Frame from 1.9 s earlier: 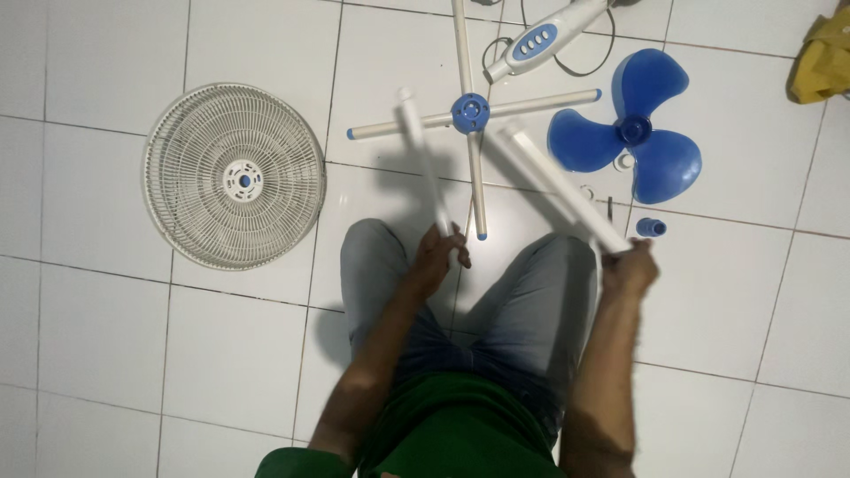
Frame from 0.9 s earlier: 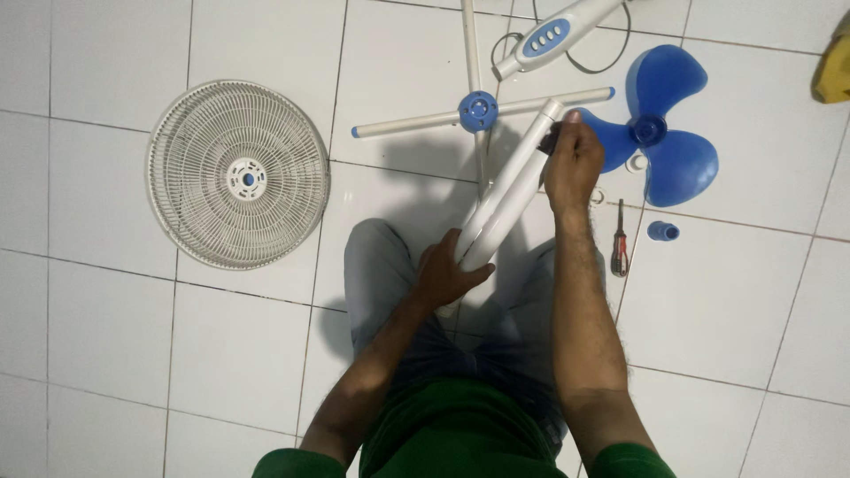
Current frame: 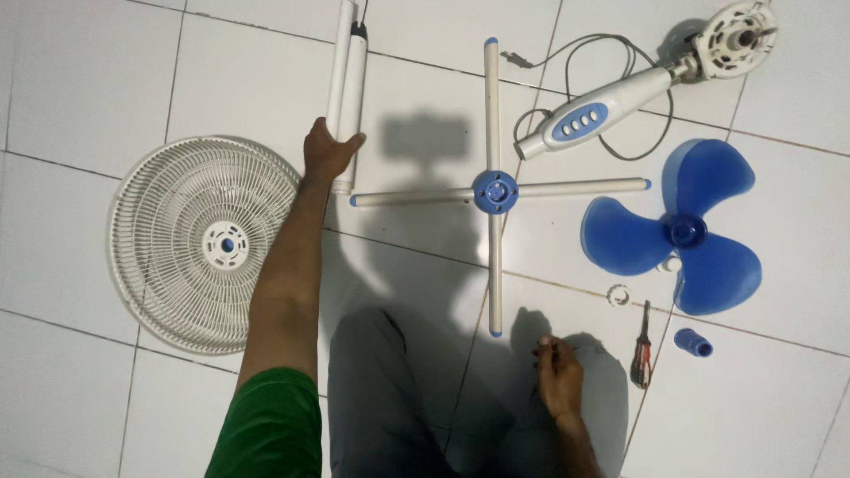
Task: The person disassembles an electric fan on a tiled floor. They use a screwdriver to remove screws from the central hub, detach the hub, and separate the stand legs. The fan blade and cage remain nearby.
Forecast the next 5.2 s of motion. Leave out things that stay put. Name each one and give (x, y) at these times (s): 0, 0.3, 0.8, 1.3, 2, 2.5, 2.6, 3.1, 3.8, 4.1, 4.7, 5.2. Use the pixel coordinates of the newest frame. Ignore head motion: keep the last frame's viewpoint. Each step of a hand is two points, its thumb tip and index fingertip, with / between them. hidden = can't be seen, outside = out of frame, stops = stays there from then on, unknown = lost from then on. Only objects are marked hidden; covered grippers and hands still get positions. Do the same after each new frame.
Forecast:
thin white tube: (337, 80) (337, 77) (340, 84) (358, 91) (377, 102) (390, 145) stops
thick white tube with black end: (351, 106) (348, 108) (354, 106) (368, 111) (385, 124) (398, 157) stops
red and black screwdriver: (641, 349) (641, 349) (641, 349) (641, 349) (681, 341) (691, 374) (703, 386) (658, 358) (614, 344) (617, 350) (567, 374) (592, 404)
cross-shaped fan base with blue hub: (495, 193) (495, 193) (505, 195) (506, 211) (517, 227) stops
left hand: (363, 138)/(325, 123) (359, 139)/(326, 126) (360, 143)/(325, 132) (371, 156)/(328, 143) (382, 174)/(343, 149) (546, 318)/(539, 293) (559, 330)/(554, 306) (633, 340)/(631, 320) (593, 336)/(593, 324) (601, 345)/(596, 332) (564, 364)/(561, 349) (579, 380)/(569, 362)
right hand: (545, 339)/(540, 341) (538, 342)/(537, 344) (501, 311)/(517, 308) (489, 323)/(504, 319) (664, 341)/(678, 343) (673, 376)/(678, 385) (682, 383)/(686, 387) (619, 355)/(626, 340) (617, 329)/(616, 315) (617, 323)/(610, 320) (824, 366)/(800, 358) (632, 407)/(632, 397)

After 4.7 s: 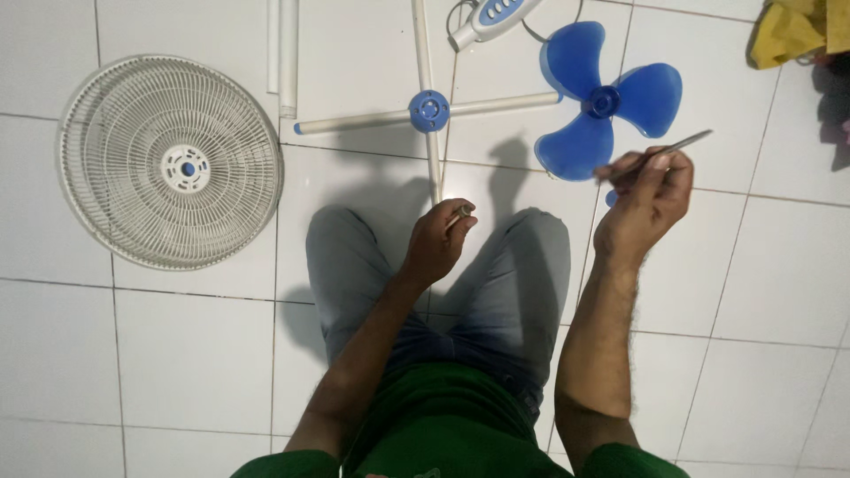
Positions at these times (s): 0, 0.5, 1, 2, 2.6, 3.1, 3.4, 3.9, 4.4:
red and black screwdriver: (461, 212) (468, 216) (479, 225) (479, 210) (478, 201) (475, 155) (455, 143) (446, 138) (441, 135)
left hand: (472, 218)/(470, 208) (481, 225)/(471, 210) (488, 236)/(479, 220) (482, 214)/(490, 205) (469, 180)/(478, 183) (430, 155)/(418, 137) (443, 150)/(420, 118) (449, 145)/(423, 115) (447, 143)/(423, 118)
right hand: (660, 158)/(645, 159) (517, 229)/(516, 221) (509, 232)/(510, 224) (481, 232)/(478, 217) (490, 220)/(496, 206) (488, 167)/(491, 154) (467, 151)/(465, 141) (458, 147)/(454, 138) (455, 144)/(452, 138)

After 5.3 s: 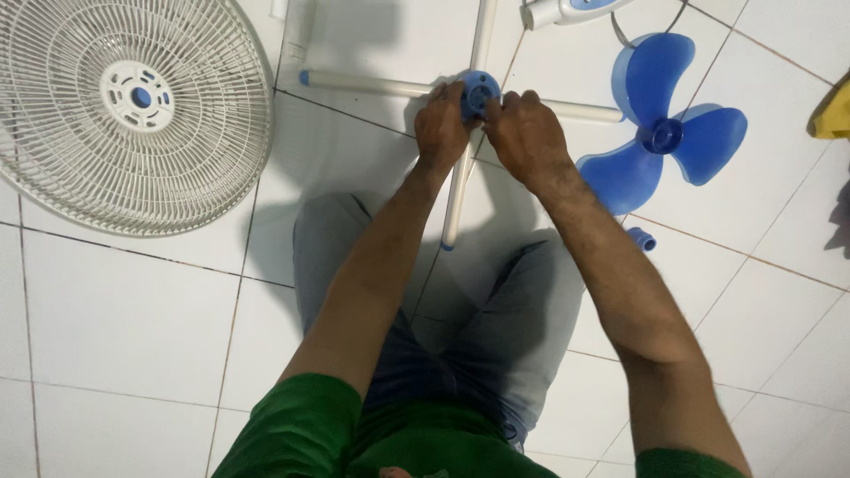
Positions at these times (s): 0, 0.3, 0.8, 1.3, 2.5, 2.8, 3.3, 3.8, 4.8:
left hand: (480, 121)/(462, 85) (469, 127)/(459, 80) (480, 110)/(463, 80) (470, 110)/(464, 79) (471, 124)/(459, 84) (471, 115)/(461, 80) (466, 110)/(461, 78) (473, 119)/(456, 81) (470, 120)/(460, 80)
right hand: (486, 127)/(499, 109) (489, 123)/(510, 111) (478, 122)/(508, 117) (483, 131)/(506, 106) (495, 123)/(505, 107) (492, 122)/(510, 108) (485, 125)/(505, 114) (491, 125)/(512, 115) (499, 118)/(514, 98)

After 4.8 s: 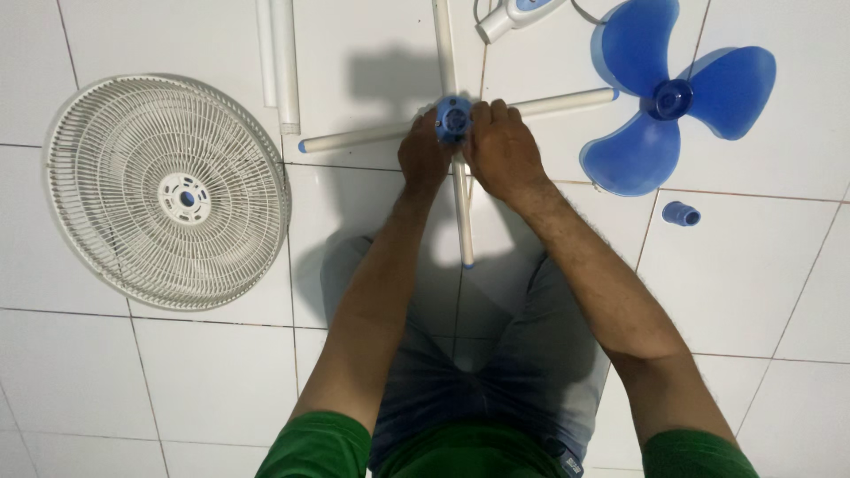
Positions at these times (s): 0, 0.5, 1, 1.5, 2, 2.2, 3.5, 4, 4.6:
red and black screwdriver: hidden hidden hidden (512, 120) (501, 115) (500, 115) (471, 120) stops
right hand: (469, 136)/(478, 113) (458, 147)/(468, 109) (460, 142)/(476, 119) (523, 132)/(532, 108) (509, 125)/(514, 102) (509, 125)/(512, 103) (486, 125)/(474, 109) (475, 129)/(476, 107) (473, 120)/(488, 97)

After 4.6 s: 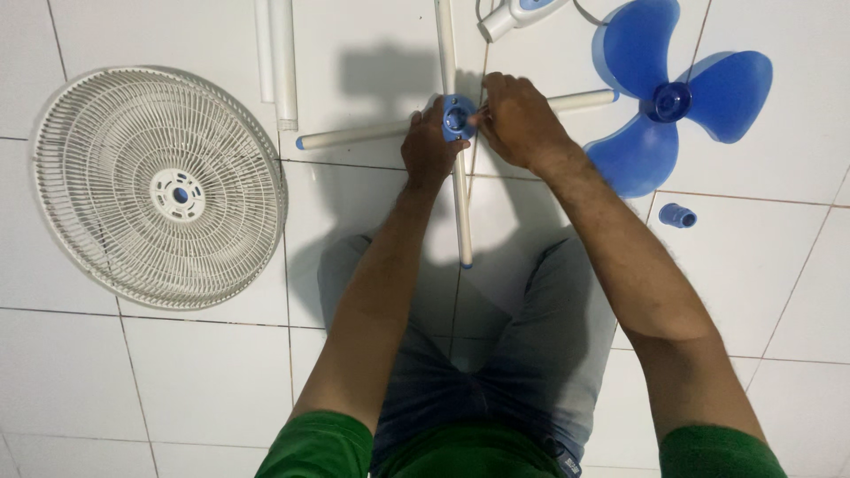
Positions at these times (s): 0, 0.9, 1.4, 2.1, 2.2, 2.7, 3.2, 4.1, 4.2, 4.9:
red and black screwdriver: (481, 116) (486, 111) (480, 117) (481, 114) (481, 115) (486, 111) (480, 116) (483, 112) (488, 108) (478, 93)
right hand: (477, 117)/(492, 94) (489, 113)/(501, 97) (477, 112)/(488, 97) (481, 111)/(503, 101) (482, 104)/(499, 95) (486, 107)/(492, 79) (483, 104)/(505, 86) (491, 107)/(499, 88) (492, 108)/(498, 88) (486, 90)/(497, 79)

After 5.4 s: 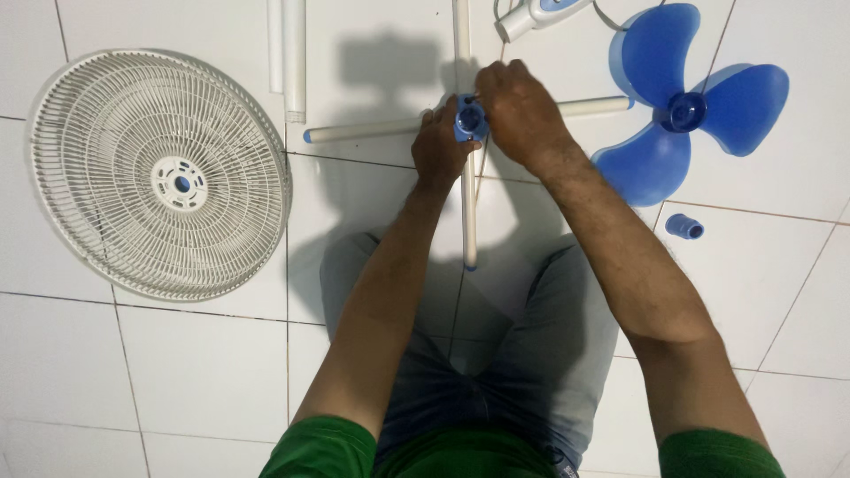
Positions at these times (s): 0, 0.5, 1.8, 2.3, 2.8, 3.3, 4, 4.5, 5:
red and black screwdriver: (478, 97) (483, 95) (492, 94) (482, 94) (486, 96) (487, 96) (496, 99) (488, 98) (481, 97)
right hand: (488, 101)/(488, 94) (487, 80)/(514, 75) (503, 96)/(510, 81) (483, 73)/(510, 79) (491, 99)/(501, 90) (488, 87)/(516, 89) (497, 93)/(518, 97) (478, 109)/(484, 96) (486, 93)/(509, 89)

